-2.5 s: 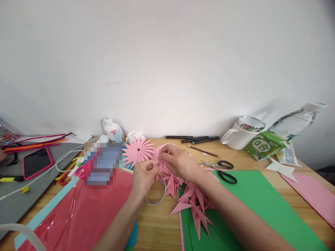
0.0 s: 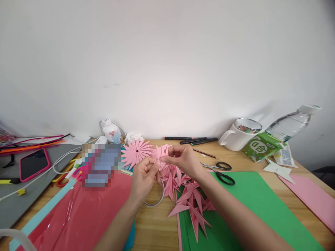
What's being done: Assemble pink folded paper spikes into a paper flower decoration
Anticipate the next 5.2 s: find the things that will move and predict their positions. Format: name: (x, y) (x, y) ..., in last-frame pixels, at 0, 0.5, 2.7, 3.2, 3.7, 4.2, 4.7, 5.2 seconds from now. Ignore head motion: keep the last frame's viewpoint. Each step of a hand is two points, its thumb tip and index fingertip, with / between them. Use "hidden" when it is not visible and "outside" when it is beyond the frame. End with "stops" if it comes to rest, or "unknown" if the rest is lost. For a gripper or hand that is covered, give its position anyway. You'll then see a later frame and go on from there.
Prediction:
fan of joined pink paper spikes: (161, 155) (161, 155) (166, 165) (164, 164) (161, 162) (169, 166) stops
left hand: (161, 161)/(159, 167) (165, 164)/(164, 169) (162, 161)/(164, 160) (170, 168)/(166, 162) (168, 163)/(167, 159) (174, 167)/(176, 162) (175, 168)/(176, 164) (173, 166)/(176, 164)

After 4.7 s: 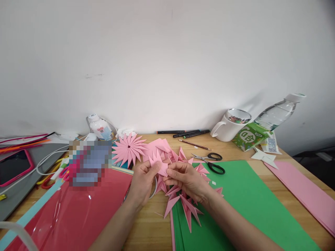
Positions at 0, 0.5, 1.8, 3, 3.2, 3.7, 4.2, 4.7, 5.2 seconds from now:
fan of joined pink paper spikes: (158, 164) (158, 163) (153, 160) (150, 157) (150, 158) (149, 159) (148, 160) (150, 157) (148, 161)
left hand: (165, 163)/(166, 158) (163, 161)/(166, 158) (164, 164)/(163, 162) (163, 165)/(160, 166) (161, 164)/(157, 169) (160, 164)/(156, 168) (161, 163)/(157, 164) (161, 165)/(159, 166) (162, 166)/(159, 173)
right hand: (168, 170)/(168, 173) (166, 174)/(167, 173) (161, 169)/(158, 169) (162, 160)/(158, 159) (161, 162)/(156, 162) (160, 164)/(153, 163) (161, 163)/(152, 164) (163, 160)/(156, 161) (165, 164)/(159, 167)

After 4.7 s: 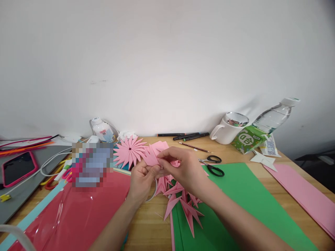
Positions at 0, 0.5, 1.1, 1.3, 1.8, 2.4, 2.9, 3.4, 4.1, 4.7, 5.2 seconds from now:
fan of joined pink paper spikes: (151, 158) (149, 162) (151, 161) (130, 153) (127, 153) (125, 155) (121, 155) (117, 154) (111, 155) (108, 156) (114, 156)
thin white tape roll: (148, 189) (148, 189) (148, 189) (148, 189) (146, 187) (148, 168) (139, 170) (140, 166) (135, 163) (133, 162) (138, 163)
black-handled scissors: (209, 163) (209, 163) (209, 163) (209, 163) (209, 163) (209, 163) (209, 163) (207, 163) (166, 169) (157, 170) (155, 172)
left hand: (161, 166)/(159, 167) (162, 167)/(159, 174) (162, 167)/(160, 168) (143, 153)/(143, 157) (135, 153)/(136, 155) (147, 155)/(147, 164) (131, 155)/(132, 154) (128, 155)/(129, 156) (122, 153)/(125, 152) (118, 154)/(123, 153) (125, 155)/(126, 151)
right hand: (163, 161)/(157, 162) (165, 165)/(160, 168) (163, 164)/(159, 163) (170, 151)/(166, 152) (152, 179)/(150, 170) (161, 157)/(156, 152) (153, 173)/(137, 160) (216, 165)/(206, 162) (174, 177)/(164, 148) (152, 179)/(155, 170) (151, 181)/(160, 177)

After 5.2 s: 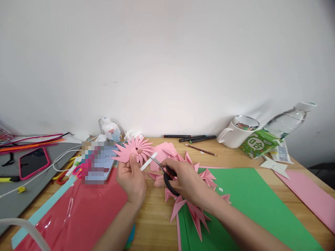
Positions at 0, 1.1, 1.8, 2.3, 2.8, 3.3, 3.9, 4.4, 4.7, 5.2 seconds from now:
fan of joined pink paper spikes: (124, 154) (129, 155) (132, 155) (120, 155) (123, 156) (126, 157) (126, 156) (126, 155) (126, 155) (121, 155)
thin white tape roll: (149, 162) (152, 164) (155, 166) (145, 159) (148, 163) (150, 164) (150, 164) (149, 163) (149, 164) (146, 160)
black-handled scissors: (165, 172) (179, 156) (170, 168) (165, 171) (161, 176) (161, 177) (161, 177) (162, 174) (164, 172) (169, 170)
small white piece of tape: hidden (172, 135) (167, 149) (159, 151) (151, 160) (152, 159) (152, 159) (151, 159) (152, 159) (159, 153)
left hand: (135, 154)/(135, 150) (136, 155)/(136, 153) (146, 159)/(146, 162) (130, 153)/(130, 150) (134, 154)/(131, 151) (135, 156)/(135, 154) (134, 157)/(135, 155) (134, 156)/(134, 152) (134, 156)/(134, 152) (131, 154)/(130, 154)
right hand: (160, 181)/(168, 177) (169, 162)/(174, 158) (164, 169)/(163, 163) (158, 180)/(160, 161) (157, 188)/(158, 170) (156, 192)/(158, 171) (156, 189)/(158, 173) (167, 179)/(161, 175) (175, 177)/(164, 173) (171, 172)/(165, 163)

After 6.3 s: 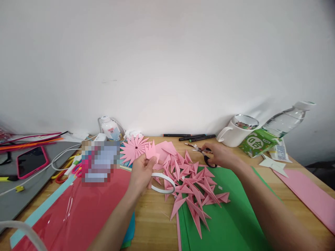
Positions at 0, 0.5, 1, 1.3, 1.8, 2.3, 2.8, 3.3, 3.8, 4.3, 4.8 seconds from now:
fan of joined pink paper spikes: (151, 152) (139, 150) (146, 149) (155, 153) (159, 156) (164, 158) (164, 158) (162, 158) (156, 158) (159, 169) (161, 169)
thin white tape roll: (162, 183) (154, 178) stops
black-handled scissors: (205, 153) (187, 171) stops
small white piece of tape: (195, 146) (174, 167) (175, 168) (173, 169) (172, 170) hidden hidden hidden (172, 156) (170, 163) (171, 164)
left hand: (157, 156)/(158, 160) (148, 156)/(148, 161) (153, 152)/(153, 154) (162, 156)/(163, 157) (166, 160)/(164, 165) (173, 166)/(171, 170) (175, 166)/(172, 169) (169, 162)/(170, 165) (162, 159)/(163, 156) (161, 168)/(167, 159) (162, 168)/(169, 159)
right hand: (211, 160)/(202, 152) (197, 171)/(181, 166) (183, 164)/(181, 170) (177, 171)/(176, 172) (175, 167)/(176, 171) (174, 163)/(171, 149) (177, 161)/(173, 156) (176, 160)/(173, 163) (174, 154)/(175, 164) (172, 164)/(174, 168) (173, 164)/(173, 170)

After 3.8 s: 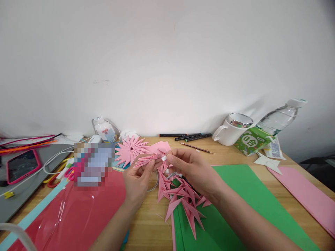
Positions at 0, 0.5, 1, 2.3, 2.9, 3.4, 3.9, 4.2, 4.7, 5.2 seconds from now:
fan of joined pink paper spikes: (149, 160) (151, 172) (153, 171) (153, 169) (151, 167) (155, 157) (154, 157) (153, 158) (153, 158) (148, 158)
small white piece of tape: (164, 158) (161, 166) (162, 167) hidden (160, 160) hidden hidden hidden hidden hidden
left hand: (155, 161)/(156, 157) (154, 170)/(159, 161) (156, 170)/(161, 161) (155, 168)/(159, 159) (153, 165)/(156, 159) (162, 162)/(159, 161) (160, 159)/(154, 154) (160, 160)/(155, 162) (161, 161)/(156, 161) (156, 159)/(151, 159)
right hand: (165, 156)/(167, 166) (162, 167)/(165, 171) (164, 167)/(165, 172) (163, 165)/(162, 168) (162, 159)/(163, 164) (167, 159)/(167, 148) (165, 163)/(162, 151) (165, 163)/(163, 149) (164, 164)/(162, 149) (163, 156)/(163, 156)

